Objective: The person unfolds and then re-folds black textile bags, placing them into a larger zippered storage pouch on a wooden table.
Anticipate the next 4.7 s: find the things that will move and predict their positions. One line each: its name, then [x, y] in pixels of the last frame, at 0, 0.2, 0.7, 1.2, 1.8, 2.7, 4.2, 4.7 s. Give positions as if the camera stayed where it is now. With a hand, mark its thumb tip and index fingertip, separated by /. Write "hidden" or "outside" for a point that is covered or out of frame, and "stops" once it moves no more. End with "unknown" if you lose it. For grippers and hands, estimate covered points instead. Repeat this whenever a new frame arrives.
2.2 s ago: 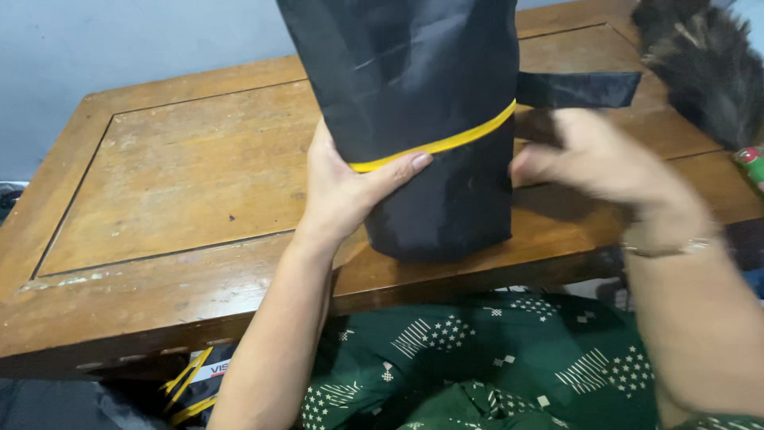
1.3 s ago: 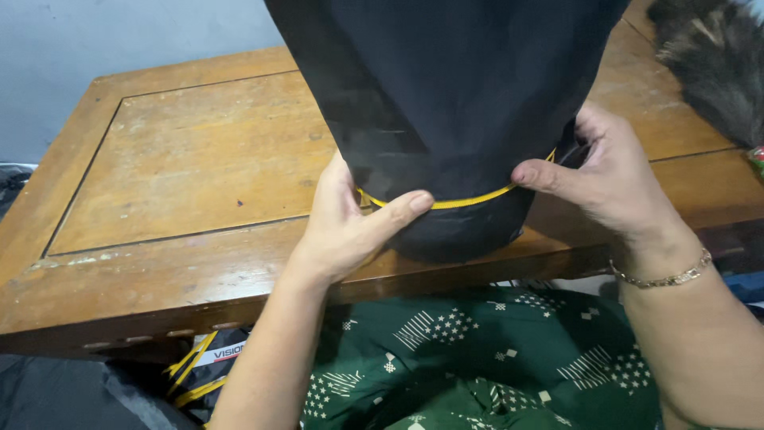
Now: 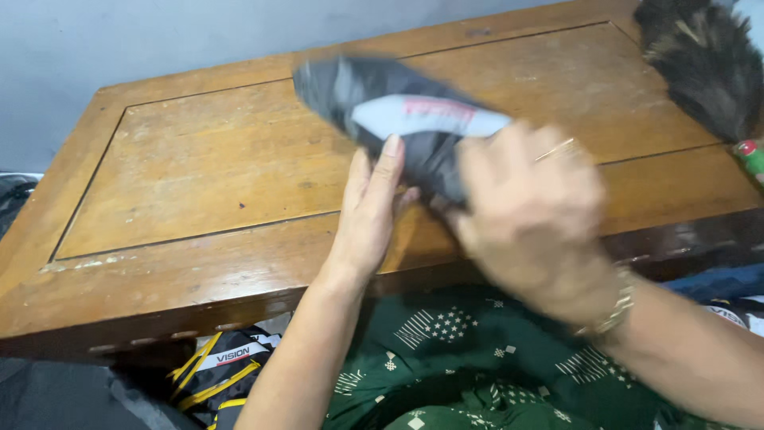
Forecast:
black VISION pouch with yellow zipper: [388, 107] [399, 143] [402, 137] [414, 133] [413, 141] [451, 144] [437, 181] [434, 186]
folded black textile bag: [451, 185] [486, 198] [467, 210] [446, 225] [455, 231] [447, 221] hidden hidden
left hand: [396, 152]/[406, 149] [372, 183]/[337, 172] [465, 252]/[427, 200] [418, 254]/[381, 200] [435, 270]/[384, 220] [400, 230]/[385, 233] [441, 262]/[426, 266] [461, 297]/[451, 304]
right hand: [449, 202]/[491, 163] [402, 323]/[397, 236] [512, 233]/[498, 189] [512, 232]/[501, 171] [499, 261]/[500, 195] [500, 241]/[536, 204] [469, 316]/[458, 290] [459, 309]/[452, 288]

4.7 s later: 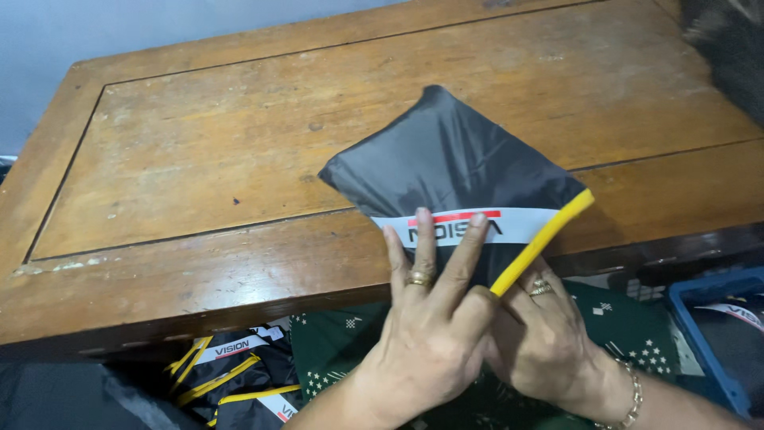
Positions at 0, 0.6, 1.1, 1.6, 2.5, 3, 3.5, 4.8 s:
black VISION pouch with yellow zipper: [454, 185] [450, 191] [452, 197] [428, 196] [462, 172] [474, 177] [475, 151] [490, 160]
folded black textile bag: hidden hidden hidden hidden [503, 54] [474, 177] [428, 170] [527, 126]
left hand: [484, 313]/[472, 322] [446, 108]/[419, 75] [481, 189]/[471, 119] [510, 207]/[515, 154] [445, 183]/[471, 105] [490, 256]/[416, 131] [482, 232]/[438, 112] [432, 177]/[445, 147]
right hand: [481, 326]/[471, 300] [501, 329]/[507, 255] [478, 311]/[475, 270] [494, 293]/[479, 272] [610, 175]/[545, 158] [490, 243]/[473, 112] [464, 210]/[434, 161] [601, 146]/[587, 128]

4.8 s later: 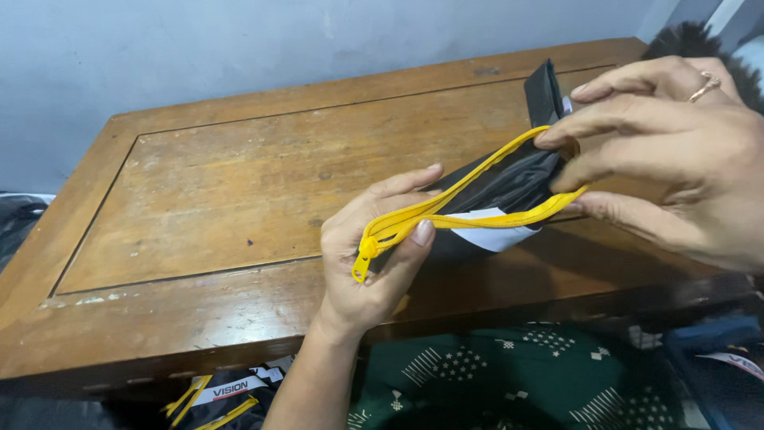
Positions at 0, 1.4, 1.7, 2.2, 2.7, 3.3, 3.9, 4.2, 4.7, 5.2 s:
black VISION pouch with yellow zipper: [477, 215] [491, 187] [491, 176] [496, 183] [501, 182] [466, 242] [484, 255] [478, 232] [479, 243] [468, 239]
folded black textile bag: [507, 189] [520, 159] [516, 150] [521, 155] [519, 144] hidden hidden hidden hidden hidden
left hand: [429, 231]/[439, 205] [459, 260]/[461, 212] [446, 248]/[451, 202] [461, 258]/[472, 223] [489, 274]/[457, 237] [350, 175]/[380, 212] [479, 209]/[476, 170] [475, 247]/[474, 188] [495, 282]/[474, 198] [463, 237]/[416, 190]
right hand: [571, 205]/[559, 189] [443, 322]/[403, 269] [461, 303]/[402, 270] [464, 317]/[442, 280] [467, 244]/[499, 250] [575, 69]/[566, 80] [481, 176]/[487, 130] [465, 245]/[479, 177] [459, 286]/[496, 188] [488, 272]/[533, 211]

